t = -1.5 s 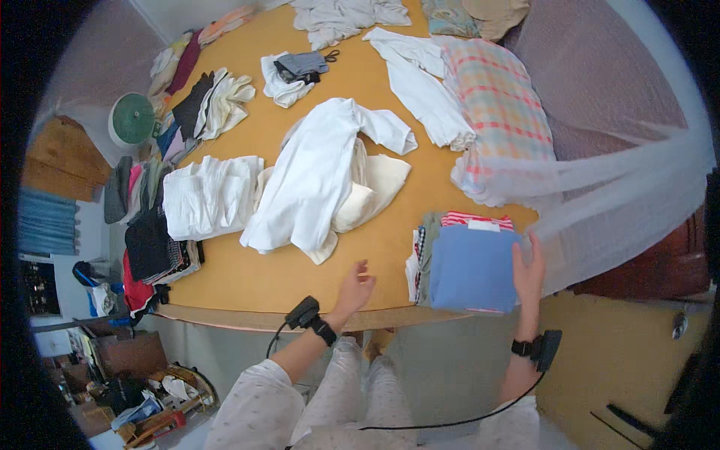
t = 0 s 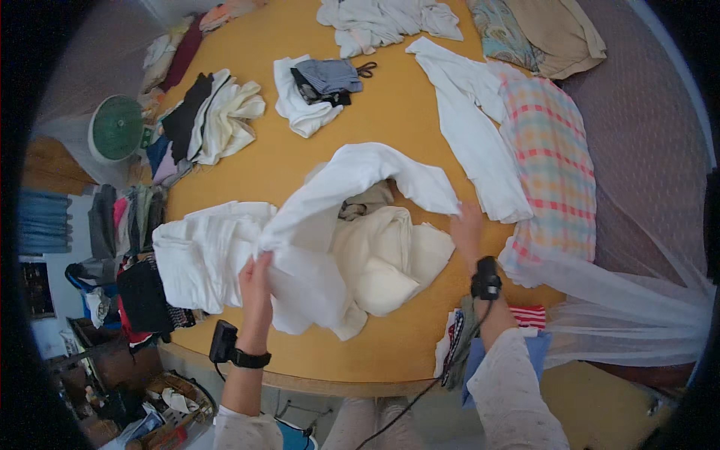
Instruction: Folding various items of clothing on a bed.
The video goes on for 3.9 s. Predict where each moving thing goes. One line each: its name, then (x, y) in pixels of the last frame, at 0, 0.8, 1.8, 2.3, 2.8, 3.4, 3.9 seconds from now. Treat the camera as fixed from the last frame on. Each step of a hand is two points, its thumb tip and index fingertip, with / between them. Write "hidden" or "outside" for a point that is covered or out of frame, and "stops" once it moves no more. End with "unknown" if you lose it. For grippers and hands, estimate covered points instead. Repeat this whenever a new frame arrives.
white sleeveless dress: (309, 214) (289, 449) outside hidden hidden outside outside

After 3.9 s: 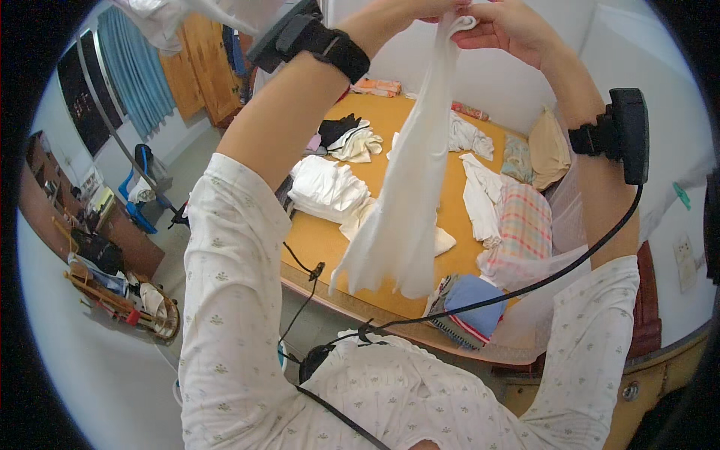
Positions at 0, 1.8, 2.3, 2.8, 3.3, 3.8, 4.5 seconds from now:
white sleeveless dress: (407, 186) (492, 181) (494, 224) (445, 222) (329, 190) (348, 277) (363, 283)
left hand: outside (389, 300)/(390, 284) (351, 286)/(351, 280) (304, 262)/(303, 256) (206, 241)/(206, 231) (276, 316)/(278, 310) (319, 269)/(321, 256)

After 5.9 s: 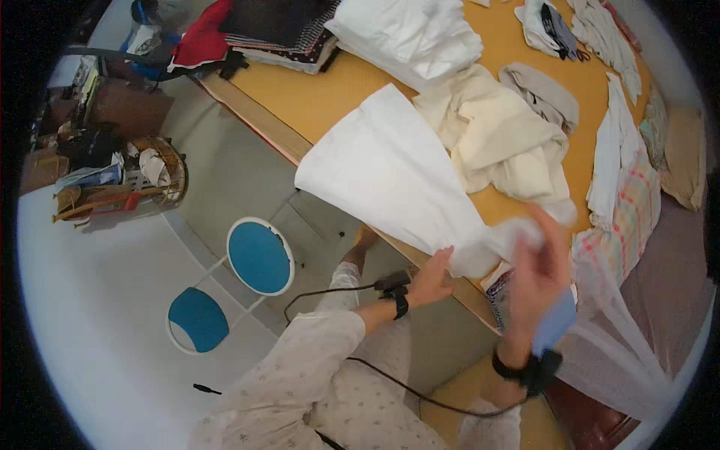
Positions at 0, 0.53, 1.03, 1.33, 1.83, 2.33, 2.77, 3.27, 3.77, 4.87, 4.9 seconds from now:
white sleeveless dress: (399, 180) (397, 173) (396, 182) (425, 232) (411, 203) (413, 211) (412, 212) (409, 218) (397, 171) stops
cream short-sleeved dress: (497, 135) (497, 135) (497, 135) (497, 135) (497, 135) (497, 135) (497, 135) (497, 135) (497, 135) (519, 124) (519, 125)
left hand: (450, 285)/(451, 249) (387, 218)/(388, 208) (439, 219)/(433, 187) (436, 274)/(442, 252) (374, 204)/(387, 210) (398, 226)/(391, 218) (387, 241)/(367, 239) (375, 230)/(364, 206) (352, 169)/(348, 143) (424, 155)/(436, 145) (426, 155)/(437, 145)
right hand: (526, 255)/(545, 225) (477, 244)/(479, 242) (448, 260)/(445, 259) (445, 306)/(441, 305) (447, 212)/(456, 206) (458, 225)/(465, 225) (458, 225)/(479, 218) (444, 246)/(454, 233) (436, 213)/(456, 205) (490, 211)/(504, 208) (487, 212)/(500, 207)

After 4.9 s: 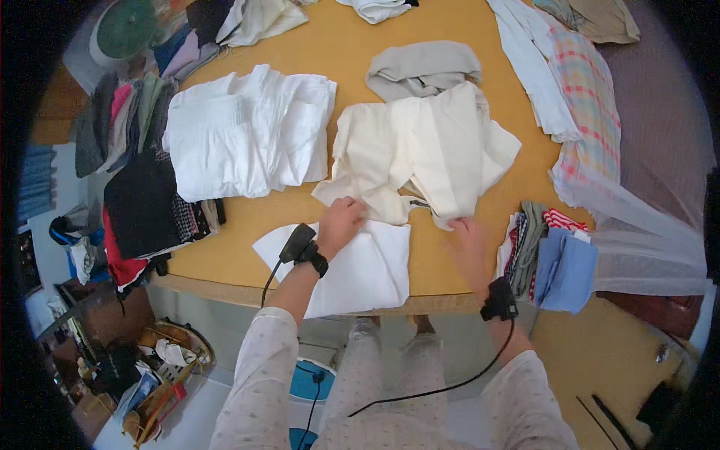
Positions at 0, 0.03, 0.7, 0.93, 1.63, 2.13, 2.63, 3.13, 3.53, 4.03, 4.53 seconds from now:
cream short-sleeved dress: (419, 152) (418, 153) (447, 152) (482, 111) hidden hidden hidden hidden hidden hidden hidden
left hand: (359, 226)/(362, 208) (361, 224)/(363, 207) (373, 125)/(353, 114) (378, 43)/outside unknown
right hand: (453, 231)/(463, 219) (450, 232)/(459, 220) (541, 162)/(548, 151) unknown

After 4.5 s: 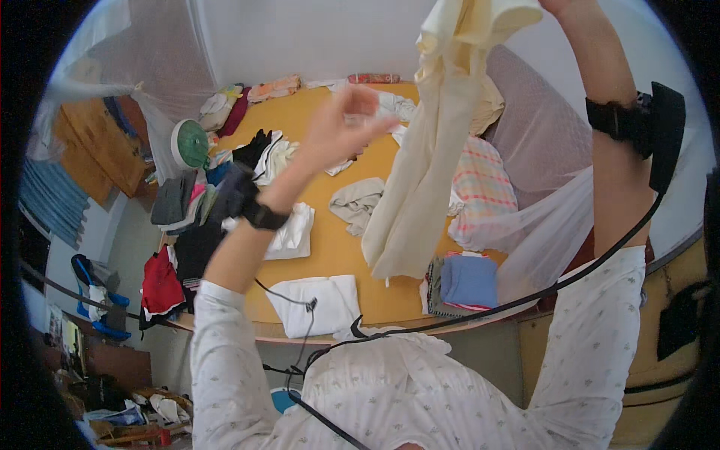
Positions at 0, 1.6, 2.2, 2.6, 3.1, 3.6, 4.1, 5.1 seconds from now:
cream short-sleeved dress: (428, 152) (482, 224) (467, 187) (434, 119) (385, 260) (379, 282) (375, 297) (369, 261)
left hand: (389, 120)/(375, 103) (358, 262)/(357, 253) (327, 205)/(332, 202) (294, 142)/(296, 134) (301, 222)/(305, 221) (341, 219)/(344, 214) (360, 330)/(367, 316) (370, 302)/(375, 314)

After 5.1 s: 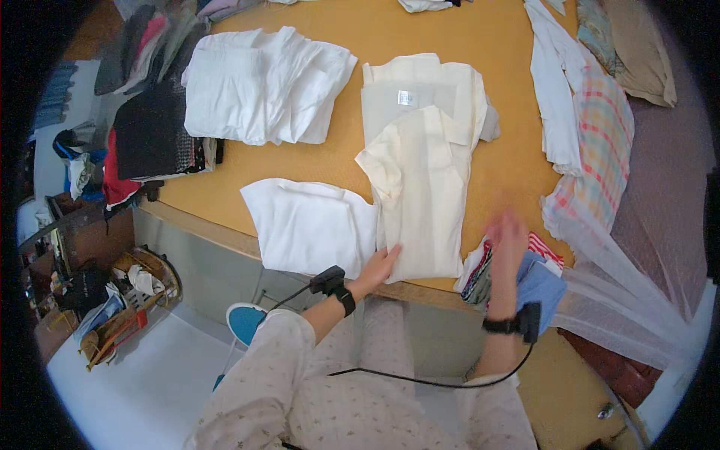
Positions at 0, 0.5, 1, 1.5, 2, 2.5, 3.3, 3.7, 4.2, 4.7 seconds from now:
cream short-sleeved dress: (423, 174) (423, 173) (423, 173) (421, 174) (429, 180) (431, 172) (426, 155) (423, 151) (423, 147) (434, 185)
left hand: (398, 245)/(398, 256) (402, 127)/(385, 119) (422, 120)/(405, 114) (438, 219)/(447, 197) (403, 259)/(424, 241) (394, 259)/(410, 236) (403, 201)/(396, 198) (406, 186)/(388, 179) (397, 230)/(408, 195) (411, 236)/(415, 223)
right hand: (504, 216)/(500, 213) (435, 273)/(430, 278) (429, 268)/(419, 272) (431, 272)/(420, 272) (450, 275)/(437, 276) (476, 270)/(474, 265) (482, 186)/(463, 190) (460, 190)/(465, 189) (446, 189)/(449, 174) (459, 192)/(455, 210)

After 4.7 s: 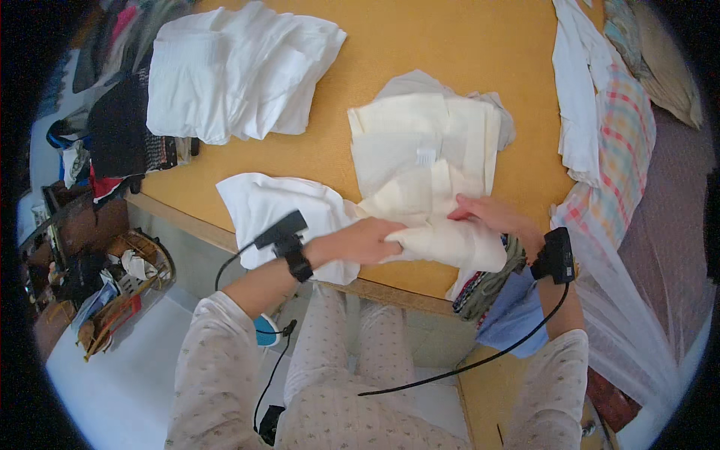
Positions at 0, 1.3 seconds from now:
cream short-sleeved dress: (430, 186) (430, 163)
left hand: (397, 246)/(405, 229) (387, 165)/(360, 152)
right hand: (458, 195)/(452, 214) (486, 164)/(500, 170)

